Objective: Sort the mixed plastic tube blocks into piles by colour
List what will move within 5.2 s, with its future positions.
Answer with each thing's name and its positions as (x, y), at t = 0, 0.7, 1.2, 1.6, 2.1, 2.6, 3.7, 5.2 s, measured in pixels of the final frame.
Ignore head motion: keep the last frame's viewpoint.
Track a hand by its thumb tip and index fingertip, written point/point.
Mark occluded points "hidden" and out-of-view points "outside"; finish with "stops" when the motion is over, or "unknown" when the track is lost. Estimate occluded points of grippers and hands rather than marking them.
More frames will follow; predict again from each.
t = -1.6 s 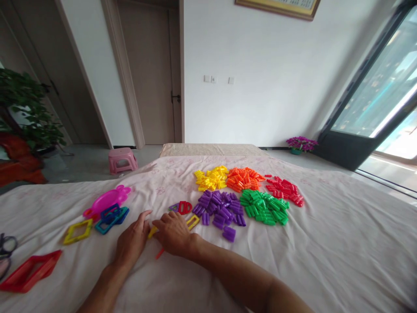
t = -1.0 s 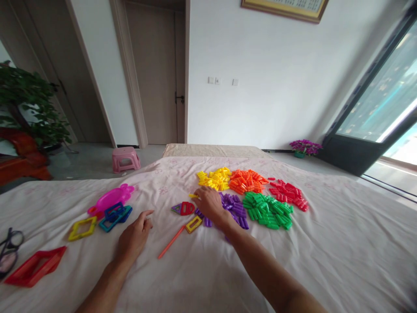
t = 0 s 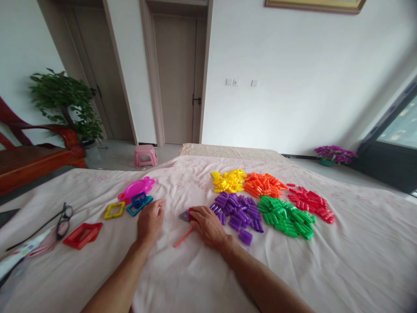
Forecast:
bunch of blue square magnetic tiles: (139, 203) (146, 201) (179, 204) (182, 207) (180, 209) (177, 202) (183, 205) (181, 210)
teal triangular magnetic tile: hidden hidden hidden (181, 200) (183, 205) (187, 210) (184, 219) hidden
left hand: (161, 207)/(164, 201) (149, 206)/(145, 199) (176, 207)/(178, 201) (175, 203)/(175, 198) (177, 205)/(178, 201) (170, 199)/(168, 195) (178, 203)/(176, 200) (177, 202)/(187, 198)
right hand: (192, 222)/(187, 215) (192, 220)/(187, 216) (193, 219)/(188, 215) (197, 215)/(192, 209) (188, 205)/(187, 200) (192, 211)/(189, 203) unknown

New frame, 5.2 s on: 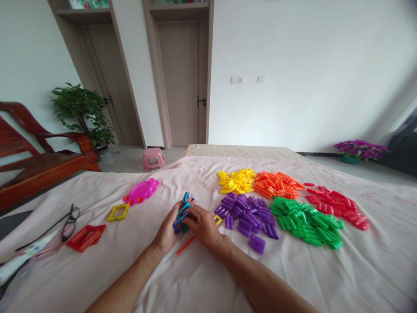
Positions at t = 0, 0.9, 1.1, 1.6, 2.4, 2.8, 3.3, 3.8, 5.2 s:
left hand: (178, 204)/(190, 200) (182, 206)/(185, 203) (180, 205)/(183, 208) (184, 209)/(184, 222) (187, 209)/(192, 217) (187, 210)/(190, 215) (191, 214)/(191, 213) (186, 209)/(188, 208) (188, 210)/(192, 211)
right hand: (184, 220)/(183, 219) (187, 215)/(184, 216) (192, 208)/(188, 208) (192, 208)/(189, 205) (192, 207)/(192, 208) (197, 214)/(195, 204) (198, 215)/(194, 202) (192, 213)/(187, 201) (192, 220)/(186, 201)

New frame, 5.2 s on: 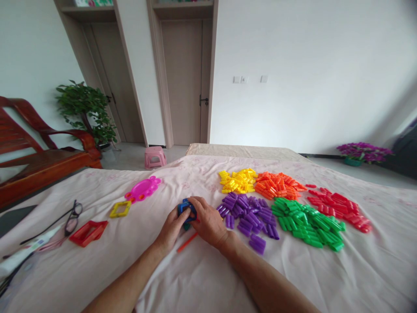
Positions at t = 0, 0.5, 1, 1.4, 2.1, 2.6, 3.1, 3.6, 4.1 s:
bunch of blue square magnetic tiles: (186, 208) (186, 208) (183, 206) (183, 206) (182, 205) (186, 205) (186, 204) (167, 206) (165, 207)
left hand: (189, 208)/(193, 209) (190, 209)/(192, 212) (180, 212)/(180, 210) (180, 213)/(177, 206) (179, 210)/(176, 197) (187, 211)/(188, 195) (188, 211)/(189, 196) (170, 209)/(164, 195) (191, 224)/(197, 217)
right hand: (193, 219)/(187, 200) (193, 219)/(189, 201) (189, 223)/(185, 212) (195, 213)/(192, 206) (199, 215)/(193, 213) (200, 216)/(194, 214) (201, 216)/(194, 213) (202, 215)/(194, 210) (203, 211)/(198, 203)

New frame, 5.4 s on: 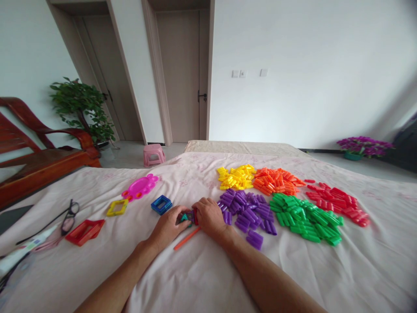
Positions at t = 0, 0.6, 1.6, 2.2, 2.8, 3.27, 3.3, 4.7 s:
left hand: (187, 222)/(190, 212) (188, 221)/(189, 212) (190, 222)/(188, 217) (190, 222)/(185, 218) (190, 222)/(187, 216) (190, 220)/(187, 214) (190, 220)/(187, 214) (182, 212)/(183, 205)
right hand: (198, 211)/(193, 210) (198, 211)/(193, 210) (198, 212)/(192, 211) (198, 212)/(192, 211) (198, 212)/(192, 211) (198, 211)/(192, 210) (198, 211)/(192, 210) (200, 204)/(195, 201)

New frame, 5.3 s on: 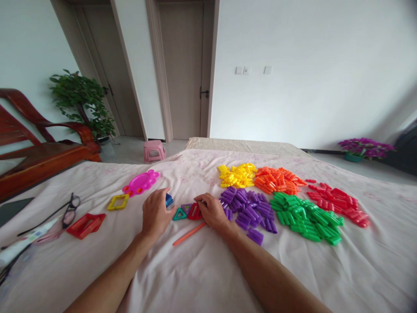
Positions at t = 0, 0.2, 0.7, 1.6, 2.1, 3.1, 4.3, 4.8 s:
bunch of blue square magnetic tiles: (167, 201) (166, 201) (169, 200) (193, 189) stops
teal triangular magnetic tile: (180, 215) (180, 215) (180, 215) (180, 215) (180, 215) (181, 225) (188, 206) (188, 206)
purple triangular magnetic tile: (186, 209) (186, 209) (186, 209) hidden hidden hidden (182, 195) (182, 195)
red magnetic tile: (195, 212) (195, 212) (195, 212) (194, 212) (194, 213) (194, 218) stops
left hand: (173, 204)/(171, 189) (170, 205)/(165, 189) (171, 204)/(165, 191) (194, 194)/(191, 181) (190, 195)/(185, 184) (189, 209)/(191, 209) (180, 195)/(178, 195) (180, 198)/(178, 196)
right hand: (201, 203)/(194, 200) (201, 204)/(194, 201) (201, 204)/(193, 202) (202, 204)/(193, 202) (201, 203)/(193, 201) (193, 208)/(189, 206) stops

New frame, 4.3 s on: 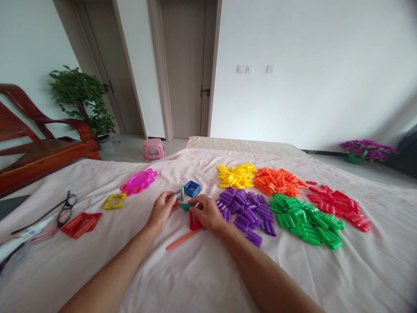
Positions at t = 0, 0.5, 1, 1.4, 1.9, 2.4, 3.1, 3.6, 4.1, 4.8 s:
red magnetic tile: (195, 221) (195, 221) (195, 221) (195, 221) (195, 221) (195, 221) (195, 221) (195, 221) (195, 221) (190, 230)
left hand: (178, 196)/(176, 195) (178, 198)/(176, 196) (184, 201)/(181, 198) (180, 195)/(178, 195) (178, 197)/(176, 198) (179, 198)/(179, 198) (182, 202)/(184, 200) (180, 203)/(183, 198) (170, 199)/(175, 192) (170, 201)/(176, 195)
right hand: (193, 209)/(188, 204) (192, 208)/(187, 204) (191, 209)/(185, 206) (191, 209)/(186, 206) (192, 210)/(186, 206) (197, 203)/(194, 201) (197, 205)/(191, 201) (197, 203)/(192, 198) (198, 202)/(193, 198) (187, 221)/(187, 220)

